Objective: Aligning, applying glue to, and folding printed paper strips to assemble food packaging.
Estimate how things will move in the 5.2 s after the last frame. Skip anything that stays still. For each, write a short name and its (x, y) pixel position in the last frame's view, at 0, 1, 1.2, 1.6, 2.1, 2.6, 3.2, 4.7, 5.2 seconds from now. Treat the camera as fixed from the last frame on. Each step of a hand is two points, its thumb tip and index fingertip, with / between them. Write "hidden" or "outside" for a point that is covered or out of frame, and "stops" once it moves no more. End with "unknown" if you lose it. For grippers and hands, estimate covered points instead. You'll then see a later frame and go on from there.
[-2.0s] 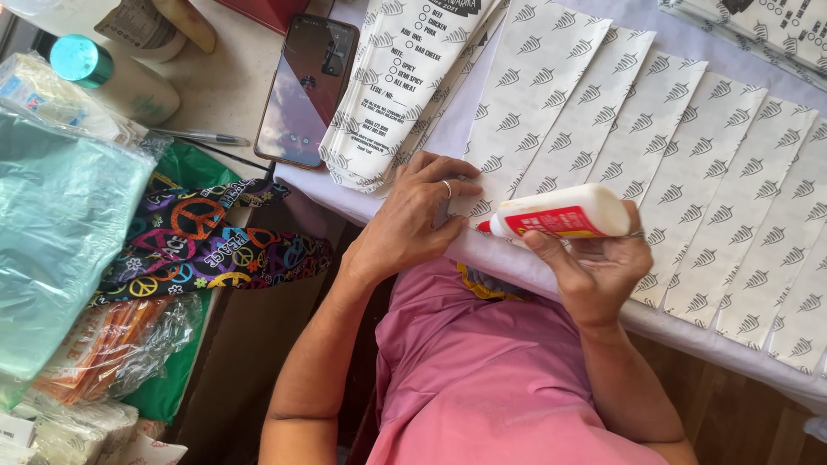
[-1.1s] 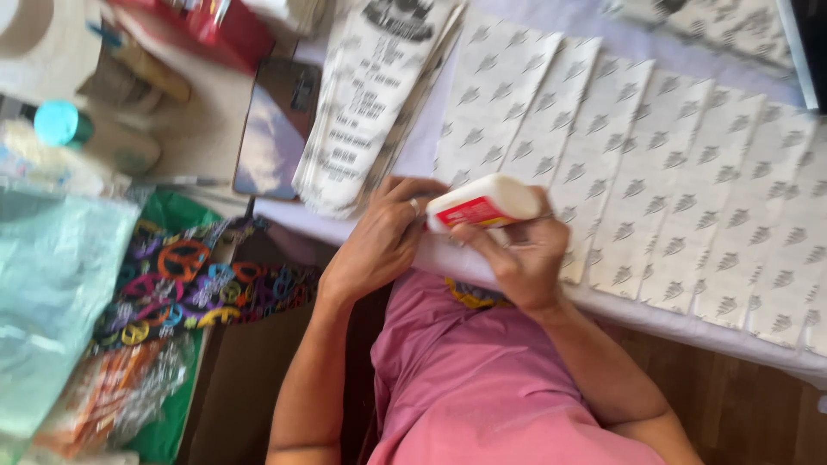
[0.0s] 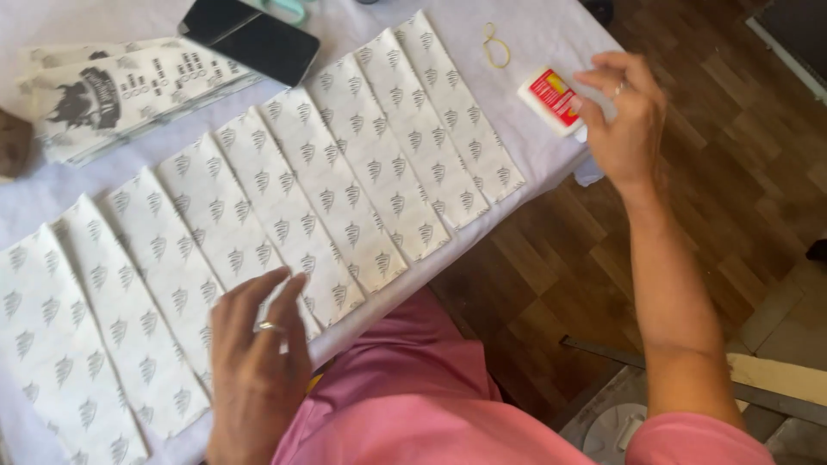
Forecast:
left hand: (291, 300)/(302, 276) (508, 206)/(511, 183) (506, 208)/(508, 190) (514, 201)/(505, 201) (510, 194)/(501, 204) (496, 200)/(493, 198) (489, 201)/(493, 193) unknown
right hand: (575, 93)/(580, 74) (519, 188)/(512, 174) (528, 187)/(522, 173) (532, 185)/(528, 179) (530, 178)/(528, 179) (523, 176)/(535, 167) (515, 170)/(528, 165) unknown

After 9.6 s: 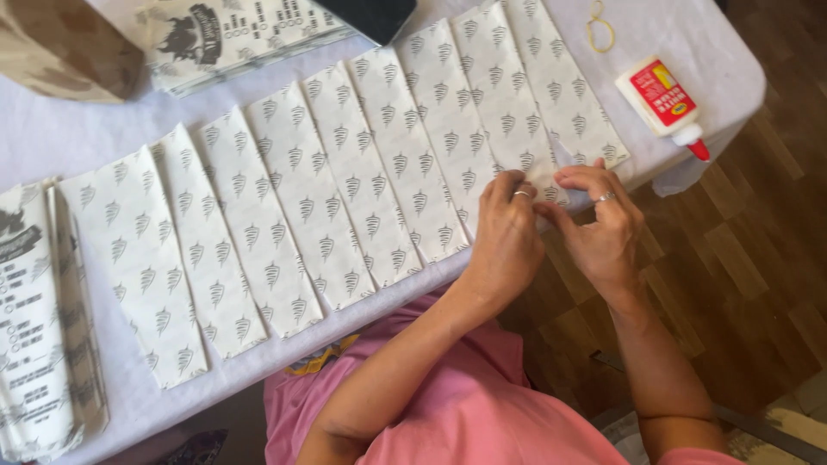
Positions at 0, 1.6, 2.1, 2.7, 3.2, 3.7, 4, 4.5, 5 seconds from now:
printed white paper sleeve: (507, 103) (548, 98) stops
printed white paper sleeve: (450, 129) (447, 132) (461, 134) (464, 137) (464, 137) (441, 134) (436, 141) (426, 144) (477, 135)
left hand: (528, 216)/(534, 203) (508, 235)/(514, 207) (501, 239)/(502, 233) (500, 234)/(491, 247) (501, 238)/(493, 233) (508, 231)/(498, 221) (494, 250)/(496, 226) (499, 255)/(507, 225) (459, 263)/(449, 230)
right hand: (542, 192)/(559, 185) (519, 226)/(510, 210) (517, 230)/(514, 221) (519, 223)/(523, 226) (508, 216)/(519, 206) (514, 210)/(517, 210) (529, 203)/(524, 203) (540, 194)/(519, 201) (505, 220)/(493, 206)

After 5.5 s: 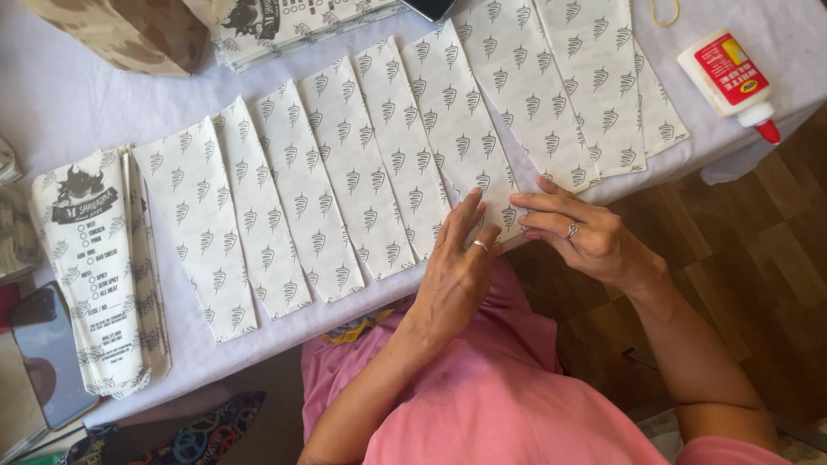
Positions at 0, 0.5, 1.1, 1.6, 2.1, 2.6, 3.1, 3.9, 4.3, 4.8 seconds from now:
printed white paper sleeve: (461, 129) (466, 125) (468, 127) (458, 130) (452, 139) (447, 135) (514, 109) stops
printed white paper sleeve: (404, 146) (404, 146) (404, 146) (404, 146) (404, 146) (401, 143) (427, 138) (443, 138) stops
left hand: (501, 241)/(495, 234) (498, 239)/(494, 245) (493, 239)/(486, 233) (505, 233)/(490, 220) (492, 239)/(489, 225) (480, 246)/(440, 203) (488, 252)/(476, 219) (474, 250)/(469, 257) (474, 246)/(466, 252) (469, 247)/(463, 241)
right hand: (527, 231)/(520, 220) (526, 224)/(524, 224) (506, 219)/(516, 202) (514, 214)/(518, 207) (506, 214)/(513, 201) (493, 233)/(482, 204) (500, 238)/(491, 219) (504, 233)/(506, 234) (497, 230)/(507, 227) (496, 225)/(498, 221)

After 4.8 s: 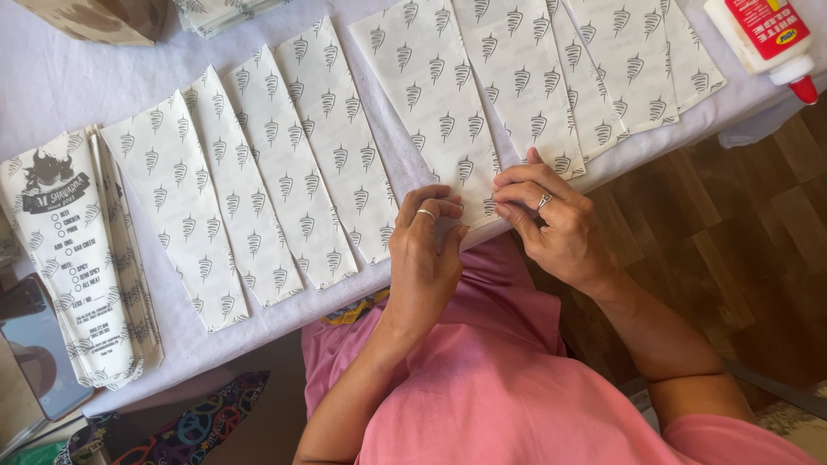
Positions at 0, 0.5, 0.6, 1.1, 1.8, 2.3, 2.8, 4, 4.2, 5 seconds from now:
printed white paper sleeve: (435, 108) (432, 106) (431, 107) (428, 113) (480, 80) stops
printed white paper sleeve: (335, 142) (335, 142) (335, 142) (335, 142) (406, 122) (394, 119) (393, 116) (394, 131) (391, 131) (421, 109)
printed white paper sleeve: (288, 168) (288, 168) (288, 168) (288, 168) (288, 168) (288, 168) (288, 168) (288, 168) (288, 168) (353, 141)
left hand: (465, 226)/(460, 221) (473, 225)/(459, 215) (471, 225)/(460, 213) (444, 226)/(442, 206) (456, 253)/(438, 211) (446, 242)/(442, 237) (439, 232)/(434, 238) (434, 230)/(425, 219) (433, 231)/(430, 221) (473, 224)/(415, 181)
right hand: (495, 202)/(496, 198) (496, 200)/(493, 194) (497, 199)/(492, 193) (502, 196)/(487, 189) (484, 222)/(475, 207) (469, 227)/(465, 219) (465, 217)/(470, 218) (466, 206)/(452, 204) (449, 220)/(446, 202) (477, 215)/(468, 185)

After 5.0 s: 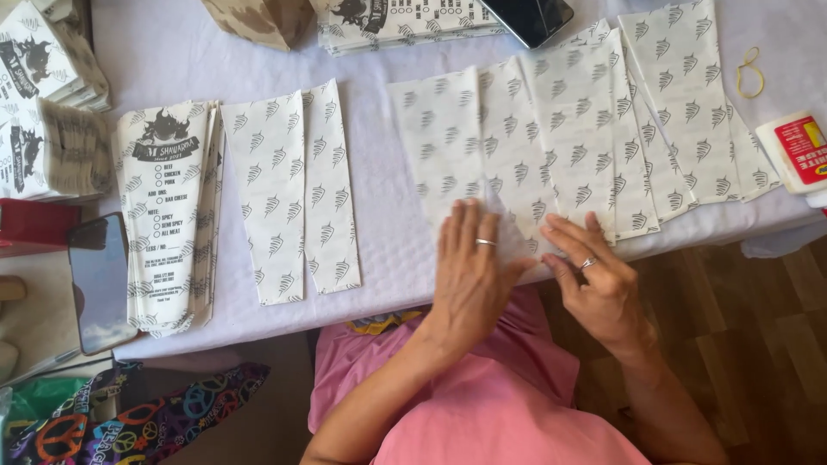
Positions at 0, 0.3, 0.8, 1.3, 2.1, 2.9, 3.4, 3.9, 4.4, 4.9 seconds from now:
printed white paper sleeve: (447, 168) (459, 169) (452, 168) (452, 166) (454, 162) (446, 176) (446, 176) (489, 160) stops
printed white paper sleeve: (329, 187) (329, 187) (329, 187) (329, 187) (329, 187) (329, 187) (329, 187) (421, 166) (411, 175) (409, 179)
left hand: (533, 263)/(491, 214) (489, 293)/(470, 244) (472, 284)/(469, 280) (469, 275)/(463, 281) (471, 280)/(459, 263) (451, 278)/(451, 264) (407, 244)/(383, 218) (483, 281)/(454, 228) (427, 292)/(425, 276) (422, 288)/(419, 291)
right hand: (541, 256)/(540, 227) (500, 276)/(500, 252) (494, 276)/(491, 270) (499, 269)/(499, 269) (494, 260)/(499, 252) (488, 260)/(488, 254) (478, 270)/(475, 257) (509, 255)/(500, 242) (448, 286)/(443, 275) (454, 282)/(455, 280)

